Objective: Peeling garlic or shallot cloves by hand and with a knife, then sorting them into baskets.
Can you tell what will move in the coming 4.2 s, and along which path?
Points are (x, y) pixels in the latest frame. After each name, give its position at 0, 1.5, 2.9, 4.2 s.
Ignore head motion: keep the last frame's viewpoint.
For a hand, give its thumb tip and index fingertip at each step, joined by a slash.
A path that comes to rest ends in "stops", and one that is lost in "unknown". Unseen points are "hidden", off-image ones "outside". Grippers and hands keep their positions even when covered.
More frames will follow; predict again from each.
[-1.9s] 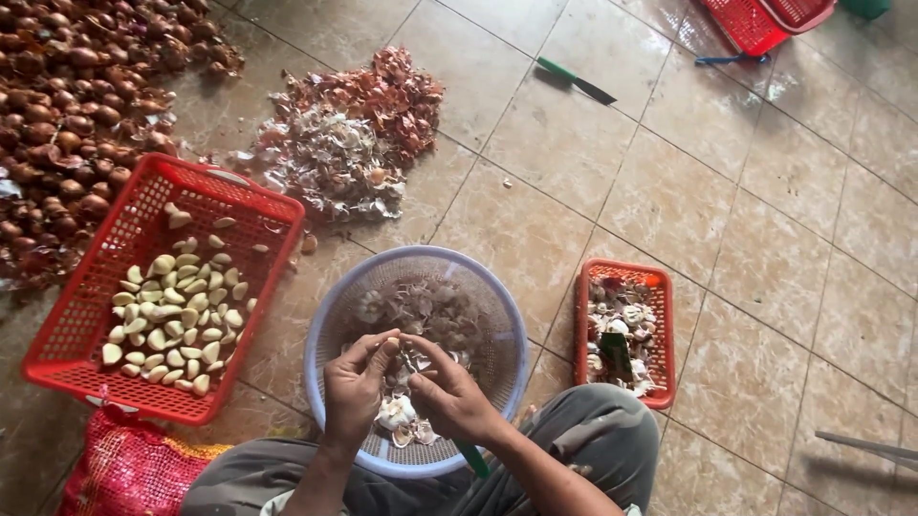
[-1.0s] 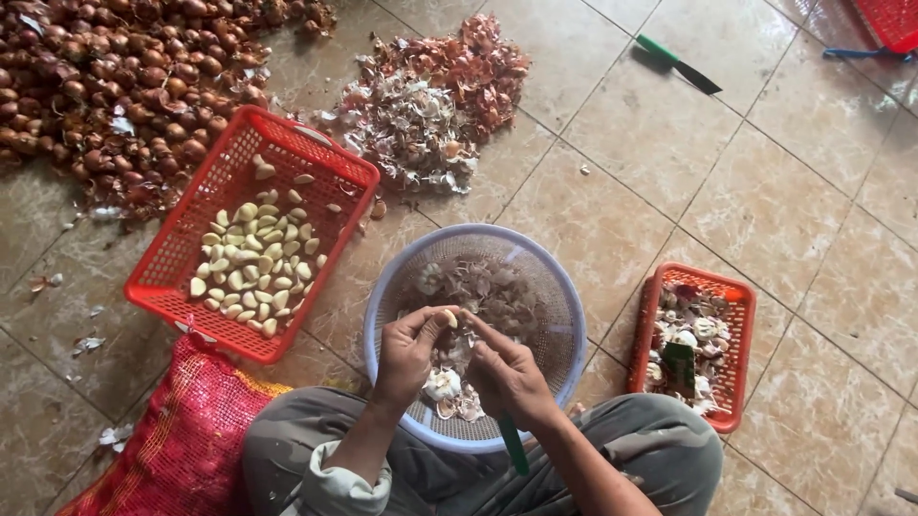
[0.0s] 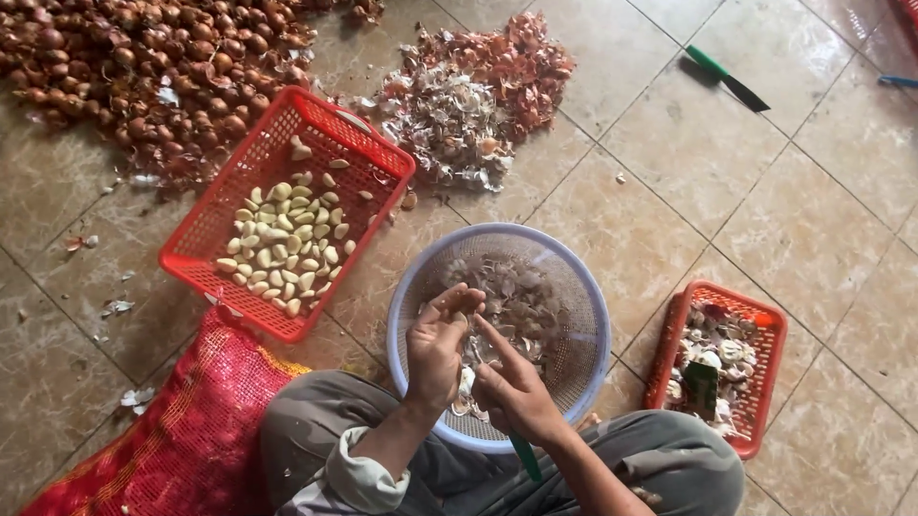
green-handled knife: (503, 411) (616, 362) (521, 402) (517, 399)
left hand: (465, 324)/(465, 288) (490, 335)/(498, 335) (488, 335)/(487, 321) (488, 338)/(496, 319)
right hand: (479, 369)/(478, 316) (655, 310)/(644, 271) (510, 357)/(497, 317) (508, 349)/(498, 318)

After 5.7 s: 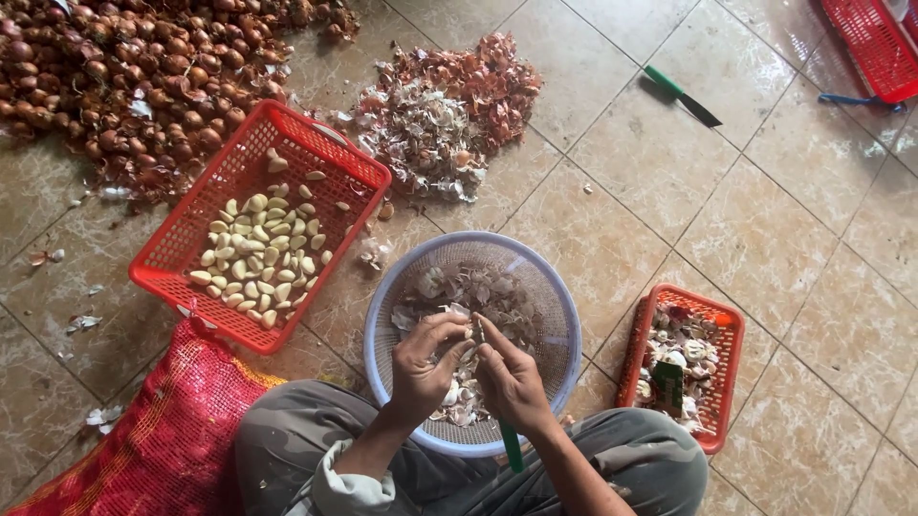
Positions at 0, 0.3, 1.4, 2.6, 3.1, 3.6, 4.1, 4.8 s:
green-handled knife: (496, 397) (507, 392) (496, 408) (488, 407) (488, 406) (504, 398) (526, 388) (507, 407)
garlic clove: (469, 324) (458, 326) (465, 326) (449, 326) (450, 329) (433, 317) hidden hidden
left hand: (472, 346)/(469, 332) (448, 329)/(455, 313) (464, 347)/(466, 326) (449, 336)/(444, 316) (451, 337)/(446, 320) (435, 326)/(430, 305) (424, 334)/(426, 318) (445, 323)/(444, 323)
right hand: (484, 351)/(475, 316) (499, 342)/(497, 305) (477, 366)/(466, 322) (470, 366)/(461, 323) (472, 361)/(461, 328) (495, 344)/(496, 310) (537, 331)/(541, 304) (493, 356)/(485, 318)

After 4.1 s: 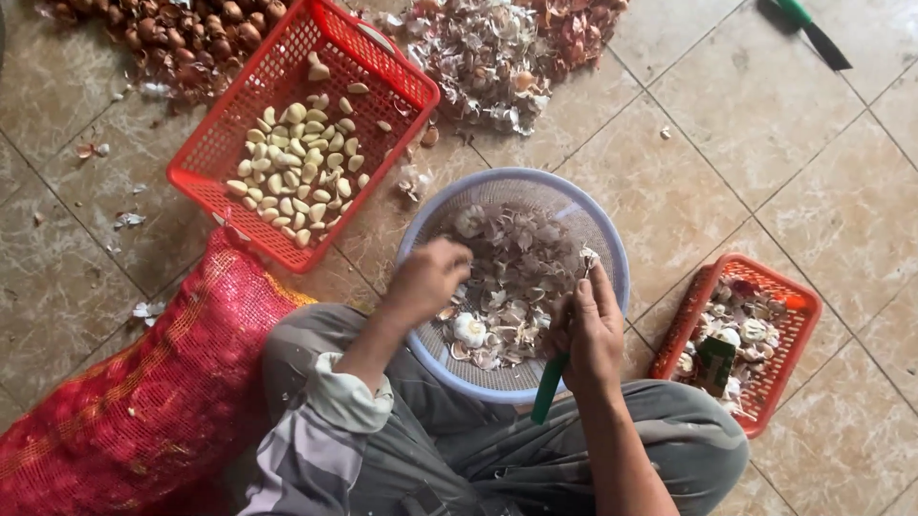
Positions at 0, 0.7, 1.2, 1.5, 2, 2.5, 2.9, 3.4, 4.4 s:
green-handled knife: (565, 341) (543, 357) (522, 347) (524, 354) (537, 355) (561, 344) (558, 343) (535, 352) (534, 358)
long garlic clove: hidden hidden hidden hidden hidden hidden hidden (502, 275) (522, 277)
left hand: (465, 272)/(469, 256) (489, 264)/(488, 264) (497, 271)/(493, 270) (495, 272)/(496, 272) (505, 280)/(512, 281) (452, 309)/(459, 311) (465, 289)/(467, 270) (492, 270)/(501, 255) (521, 294)/(522, 271)
right hand: (588, 285)/(596, 257) (537, 304)/(533, 264) (505, 308)/(503, 266) (530, 296)/(514, 268) (552, 289)/(534, 261) (580, 285)/(575, 255) (574, 285)/(569, 256) (532, 307)/(518, 266) (542, 291)/(521, 266)

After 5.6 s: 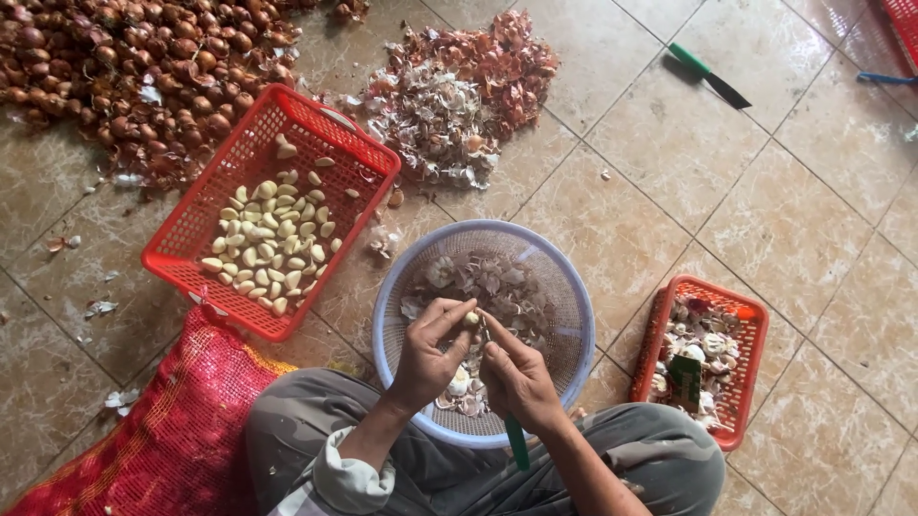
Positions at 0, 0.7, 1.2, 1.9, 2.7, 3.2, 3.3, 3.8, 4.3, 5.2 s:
green-handled knife: (502, 394) (502, 390) (505, 393) (500, 395) (499, 395) (518, 391) (520, 388) (568, 361) (575, 357) (578, 360)
white garlic bulb: (458, 381) (458, 381) (458, 381) (458, 381) (458, 381) (458, 381) (458, 381) (480, 349) (497, 324) (492, 331)
left hand: (471, 337)/(479, 302) (461, 320)/(457, 298) (461, 326)/(469, 303) (471, 337)/(464, 315) (478, 344)/(469, 328) (340, 258)/(352, 263) (384, 265)/(388, 264) (496, 377)/(500, 374) (489, 343)/(503, 313) (481, 330)/(489, 322)
right hand: (492, 349)/(479, 312) (491, 350)/(490, 301) (505, 336)/(495, 300) (498, 343)/(487, 308) (499, 338)/(482, 306) (528, 328)/(524, 300) (534, 325)/(531, 297) (600, 306)/(593, 276) (610, 304)/(601, 275) (612, 307)/(599, 277)

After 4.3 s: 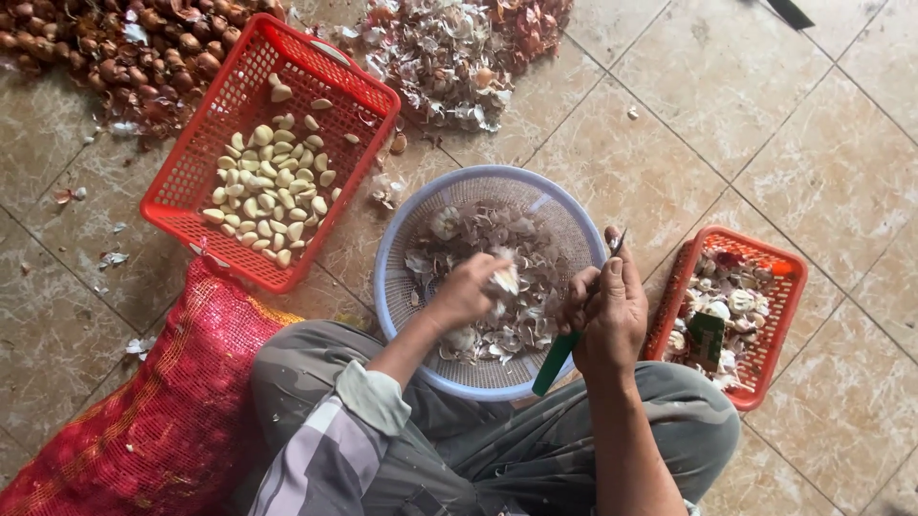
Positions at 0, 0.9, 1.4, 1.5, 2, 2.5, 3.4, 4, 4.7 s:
green-handled knife: (579, 315) (582, 318) (593, 315) (592, 313) (625, 309) (622, 311) (620, 313) (609, 313) (527, 340)
whole garlic bulb: (445, 222) (445, 222) (445, 222) (445, 222) (445, 222) (445, 222) (445, 222) (445, 222) (446, 277)
white garlic bulb: (502, 278) (497, 285) (439, 332) stops
left hand: (497, 296)/(512, 266) (489, 283)/(498, 275) (546, 302)/(545, 303) (538, 299)/(538, 302) (520, 280)/(514, 280) (513, 327)/(521, 321) (481, 353)/(506, 317) (479, 258)/(490, 245) (443, 258)/(455, 254)
right hand: (621, 259)/(615, 226) (623, 262)/(613, 228) (639, 264)/(628, 230) (639, 262)/(630, 229) (684, 261)/(673, 224) (680, 264)/(665, 228) (676, 264)/(663, 229) (653, 259)/(643, 226) (515, 297)/(510, 255)

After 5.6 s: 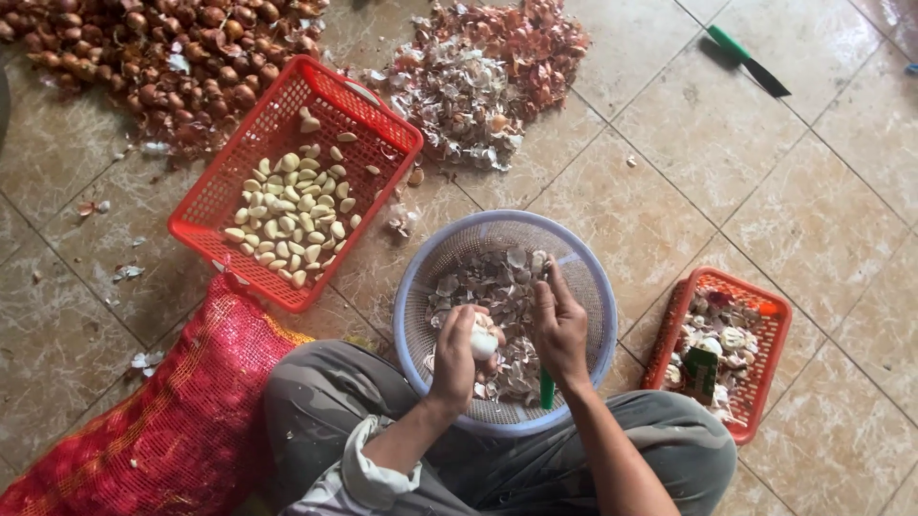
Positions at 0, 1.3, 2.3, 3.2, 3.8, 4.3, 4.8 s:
green-handled knife: (546, 338) (482, 353) stops
whole garlic bulb: (480, 338) (457, 307) (456, 310) (458, 308) (459, 303) (467, 291) (452, 289)
left hand: (466, 306)/(486, 313) (448, 294)/(454, 305) (446, 294)/(447, 287) (446, 295)/(453, 299) (441, 289)/(463, 287) (462, 300)/(464, 277) (449, 284)/(451, 279)
right hand: (541, 287)/(546, 256) (470, 306)/(468, 280) (462, 296)/(457, 298) (459, 302)/(456, 300) (480, 279)/(464, 280) (469, 283)/(461, 290) (447, 292)/(454, 273)

